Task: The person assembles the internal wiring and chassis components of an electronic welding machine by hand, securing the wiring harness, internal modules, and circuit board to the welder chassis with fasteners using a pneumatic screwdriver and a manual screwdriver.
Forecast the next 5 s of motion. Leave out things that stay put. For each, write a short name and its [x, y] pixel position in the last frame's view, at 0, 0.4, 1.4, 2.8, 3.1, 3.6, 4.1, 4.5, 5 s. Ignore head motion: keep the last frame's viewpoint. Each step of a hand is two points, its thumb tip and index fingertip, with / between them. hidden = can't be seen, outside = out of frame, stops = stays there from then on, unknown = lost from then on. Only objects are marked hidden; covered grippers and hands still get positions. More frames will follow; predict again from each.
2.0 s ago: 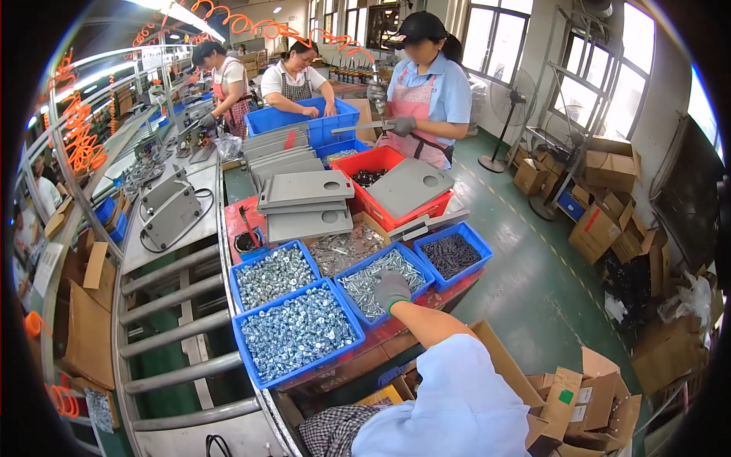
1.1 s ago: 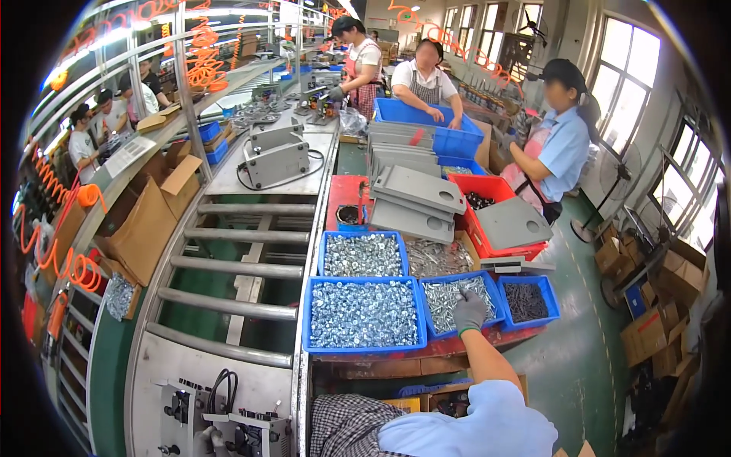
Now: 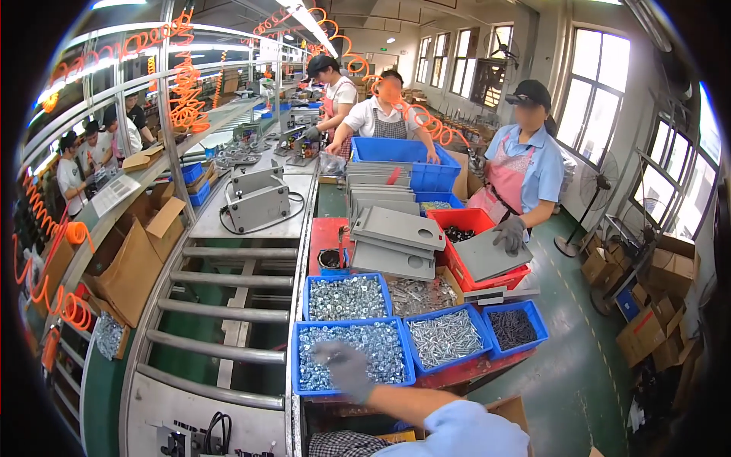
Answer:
handful of long silver screws: [318, 353] hidden hidden hidden outside outside hidden hidden hidden
right hand: [320, 361]/[316, 354] outside outside outside outside outside outside outside [247, 451]/[240, 456]

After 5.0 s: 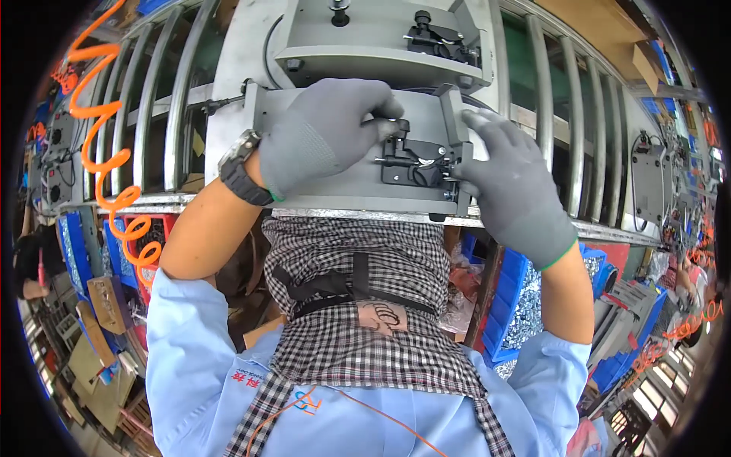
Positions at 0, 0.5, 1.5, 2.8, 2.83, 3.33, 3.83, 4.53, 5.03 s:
silver pneumatic screwdriver: hidden hidden hidden hidden hidden hidden [217, 310] [443, 207] [569, 138]
left hand: [385, 125]/[385, 110] [388, 139]/[383, 128] [350, 99]/[366, 69] [396, 35]/[392, 28] [397, 35]/[393, 28] [387, 35]/[399, 32] [217, 286]/[210, 293] [321, 193]/[276, 130] [400, 87]/[409, 48]
right hand: [474, 181]/[465, 166] [469, 186]/[464, 180] [382, 128]/[384, 109] [469, 75]/[468, 68] [468, 73]/[467, 66] [450, 67]/[454, 45] [332, 283]/[326, 277] [351, 272]/[332, 221] [573, 130]/[576, 117]

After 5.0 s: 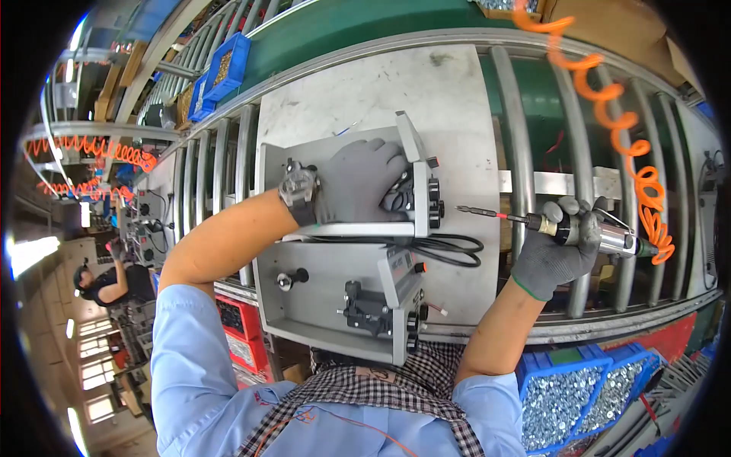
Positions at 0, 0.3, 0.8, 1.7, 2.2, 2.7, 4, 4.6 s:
silver pneumatic screwdriver: [588, 234] [559, 216] [555, 214] [557, 214] [561, 222] [560, 221] [553, 209] [577, 310]
left hand: [393, 213]/[397, 166] [383, 218]/[396, 171] [378, 220]/[391, 172] [372, 222]/[389, 172] [374, 224]/[392, 174] [396, 226]/[406, 177] [406, 227]/[410, 180] [381, 199]/[400, 165]
right hand: [592, 223]/[601, 197] [561, 211]/[564, 193] [556, 210]/[552, 189] [560, 212]/[556, 191] [567, 217]/[564, 195] [565, 212]/[558, 193] [562, 199]/[551, 183] [593, 301]/[593, 287]

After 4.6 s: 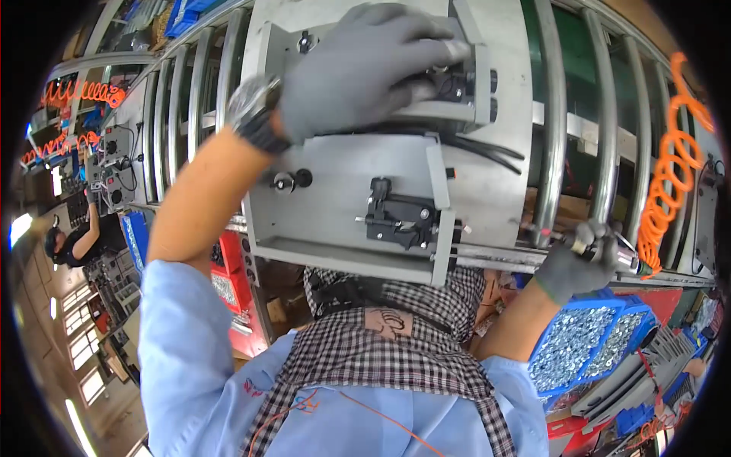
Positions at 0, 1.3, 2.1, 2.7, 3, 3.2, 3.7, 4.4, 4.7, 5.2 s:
silver pneumatic screwdriver: [600, 254] [579, 247] [544, 405] [531, 407] [531, 402] [474, 409] [515, 397] [446, 389] [445, 379] [411, 391]
left hand: [419, 95]/[454, 58] [412, 239]/[425, 195] [396, 240]/[420, 148] [400, 241]/[424, 157] [398, 238]/[422, 157] [397, 242]/[422, 158] [394, 243]/[423, 167] [397, 236]/[420, 177] [397, 232]/[417, 178] [395, 239]/[413, 186]
right hand: [617, 247]/[616, 234] [575, 233]/[580, 211] [524, 360]/[555, 334] [509, 365]/[539, 339] [500, 346]/[544, 311] [430, 336]/[553, 326] [445, 321]/[525, 305] [400, 330]/[440, 271] [398, 316]/[435, 259] [373, 330]/[444, 315]

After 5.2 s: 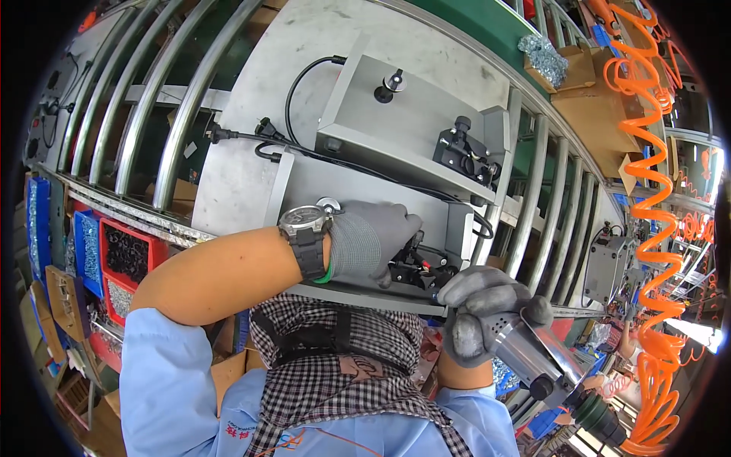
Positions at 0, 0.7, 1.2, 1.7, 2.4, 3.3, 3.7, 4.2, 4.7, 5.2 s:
silver pneumatic screwdriver: [528, 352] [535, 312] [621, 281] [605, 223] [601, 195] [573, 120] [572, 117] [488, 253] [464, 236] [504, 167]
left hand: [379, 274]/[402, 229] [430, 141]/[456, 109] [421, 173]/[458, 125] [416, 178]/[454, 130] [417, 178]/[447, 126] [422, 184]/[442, 147] [418, 181]/[439, 144] [415, 164]/[448, 120] [305, 35]/[284, 15] [265, 130]/[254, 111]
right hand: [452, 340]/[550, 296] [436, 291]/[509, 254] [576, 257]/[580, 235] [572, 206]/[596, 184] [549, 192]/[596, 152] [496, 120]/[540, 81] [488, 112]/[530, 71] [468, 261]/[480, 252] [466, 253]/[477, 244] [491, 160]/[517, 143]

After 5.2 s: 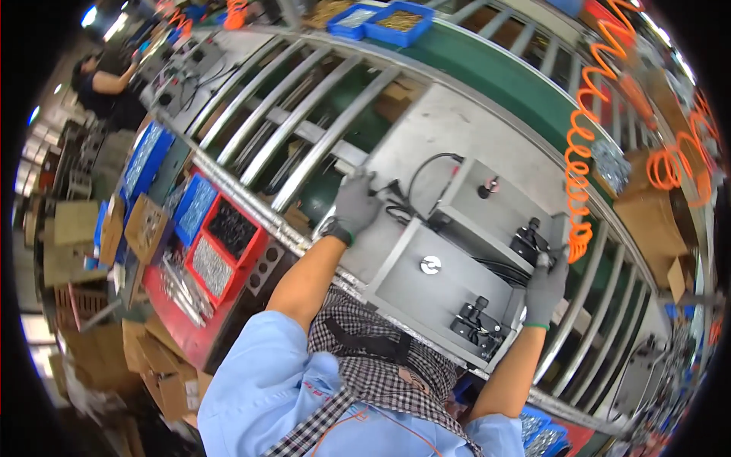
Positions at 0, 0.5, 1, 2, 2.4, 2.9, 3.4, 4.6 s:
small black plastic parts: hidden [210, 229] [210, 229] [207, 225] [207, 225] [210, 226] [477, 345] hidden
left hand: [378, 191]/[373, 174] [302, 218]/[291, 203] [234, 229]/[230, 220] [220, 215]/[221, 211] [217, 217]/[217, 211] [218, 210]/[221, 205] [434, 342]/[437, 330] [512, 279]/[509, 277]
right hand: [542, 256]/[566, 244] [535, 307]/[551, 291] [464, 314]/[467, 301] [459, 314]/[462, 301] [457, 314]/[460, 302] [454, 321]/[457, 310] [439, 354]/[446, 339] [512, 340]/[516, 331]

